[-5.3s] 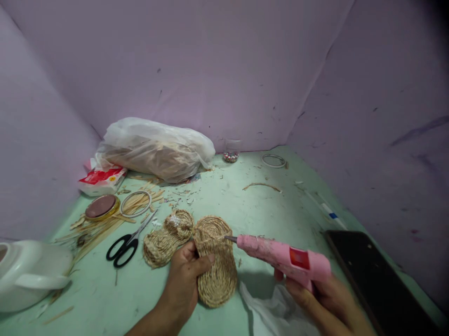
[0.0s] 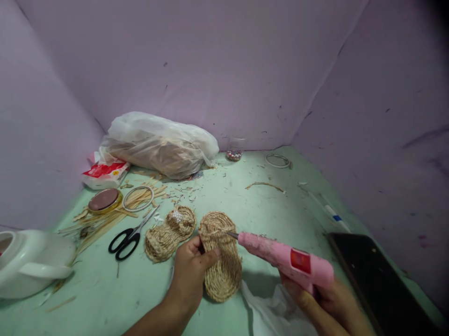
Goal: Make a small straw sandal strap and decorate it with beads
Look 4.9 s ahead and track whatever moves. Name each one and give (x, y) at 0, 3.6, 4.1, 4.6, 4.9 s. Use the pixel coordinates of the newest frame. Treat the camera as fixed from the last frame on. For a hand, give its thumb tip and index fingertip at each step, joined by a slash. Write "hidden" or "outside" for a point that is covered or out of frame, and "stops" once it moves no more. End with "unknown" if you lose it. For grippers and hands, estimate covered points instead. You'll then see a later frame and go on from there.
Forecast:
pink hot glue gun: (288, 259) (284, 203) stops
woven straw sandal: (221, 257) (222, 270) stops
clear plastic cup of beads: (235, 149) (195, 244) (199, 251) (212, 197) (214, 194)
left hand: (225, 251)/(221, 241) (172, 210)/(188, 212) (175, 211)/(188, 215) (196, 176)/(200, 179) (209, 173)/(210, 175)
right hand: (291, 289)/(280, 261) (280, 241)/(256, 244) (234, 253)/(195, 262) (246, 184)/(238, 185) (247, 191)/(242, 189)

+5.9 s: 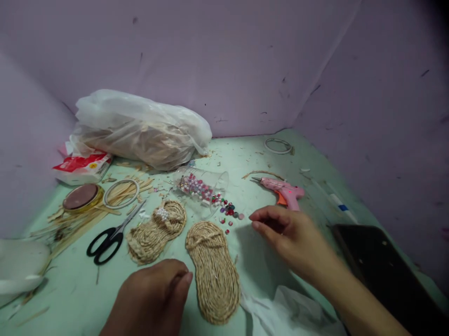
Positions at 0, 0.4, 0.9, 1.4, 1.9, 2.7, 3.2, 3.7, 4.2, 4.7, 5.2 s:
woven straw sandal: (213, 271) (213, 271) (213, 271) (213, 271) (213, 271) (209, 274) (213, 273) (214, 273) (217, 264) stops
red bead: hidden (230, 222) (231, 222) (232, 216) (207, 236) (209, 236) (208, 235) (209, 235) (214, 226) stops
left hand: (192, 276)/(186, 294) (191, 263)/(190, 277) (188, 259)/(189, 273) (190, 265)/(190, 271) (193, 271)/(194, 276) (185, 257)/(191, 255) (194, 245)/(199, 235) (195, 245)/(203, 233) (197, 244)/(199, 218) (188, 251)/(192, 254) (203, 266)/(197, 269)
right hand: (253, 221)/(250, 221) (242, 218)/(233, 216) (232, 210)/(232, 215) (234, 218)/(230, 218) (212, 239)/(204, 236) (210, 238)/(203, 235) (210, 238)/(204, 234) (210, 238)/(204, 234) (219, 222)/(213, 226) (253, 216)/(251, 212) (220, 229)/(211, 226)

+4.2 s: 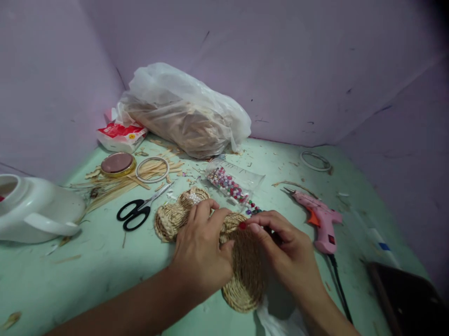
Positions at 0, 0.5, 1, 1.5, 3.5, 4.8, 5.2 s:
woven straw sandal: (243, 263) (241, 260) (242, 260) (241, 262) (261, 261) stops
white tissue: (281, 323) (281, 323) (281, 323) (281, 323) outside (234, 272) (236, 273)
left hand: (223, 238)/(230, 213) (213, 241)/(216, 245) (223, 260)/(216, 261) (227, 263)/(219, 262) (240, 224)/(243, 230) (234, 227)/(241, 237) (236, 226)/(243, 239)
right hand: (257, 223)/(249, 225) (290, 226)/(286, 222) (251, 230)/(243, 224) (251, 230)/(237, 225) outside (269, 278)/(275, 253) (264, 270)/(269, 252)

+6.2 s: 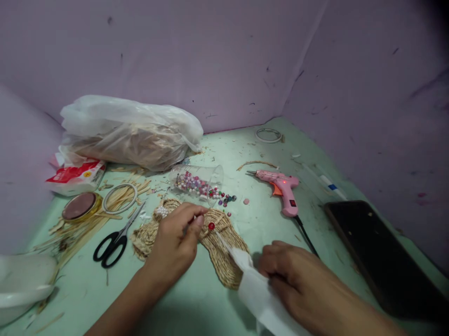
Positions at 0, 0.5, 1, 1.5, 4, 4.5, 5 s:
white tissue: (265, 299) (316, 250) (308, 222) stops
small white bead: hidden hidden hidden hidden (216, 189) (237, 212) (236, 224)
left hand: (200, 216)/(209, 216) (196, 249)/(198, 263) (212, 272)/(212, 281) (212, 271)/(212, 279) unknown
right hand: (279, 281)/(266, 297) (318, 252)/(289, 248) (231, 243)/(233, 254) (321, 182)/(323, 169) (222, 190)/(219, 192) (236, 214)/(234, 209) unknown

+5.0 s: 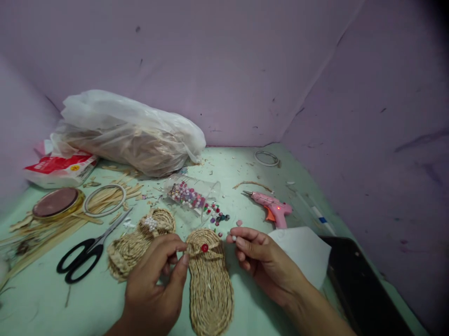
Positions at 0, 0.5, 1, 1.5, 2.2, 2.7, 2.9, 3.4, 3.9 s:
small white bead: (229, 249) (226, 266) (241, 245) (217, 287) (213, 281) (224, 264) (220, 243) (211, 249) (209, 248)
left hand: (181, 255)/(185, 251) (214, 264)/(231, 264) (182, 245)/(189, 248) (208, 289)/(219, 305) (213, 283)/(214, 291) (203, 281)/(200, 295) (196, 306)/(202, 320) (198, 309)/(206, 321) (198, 309)/(205, 322)

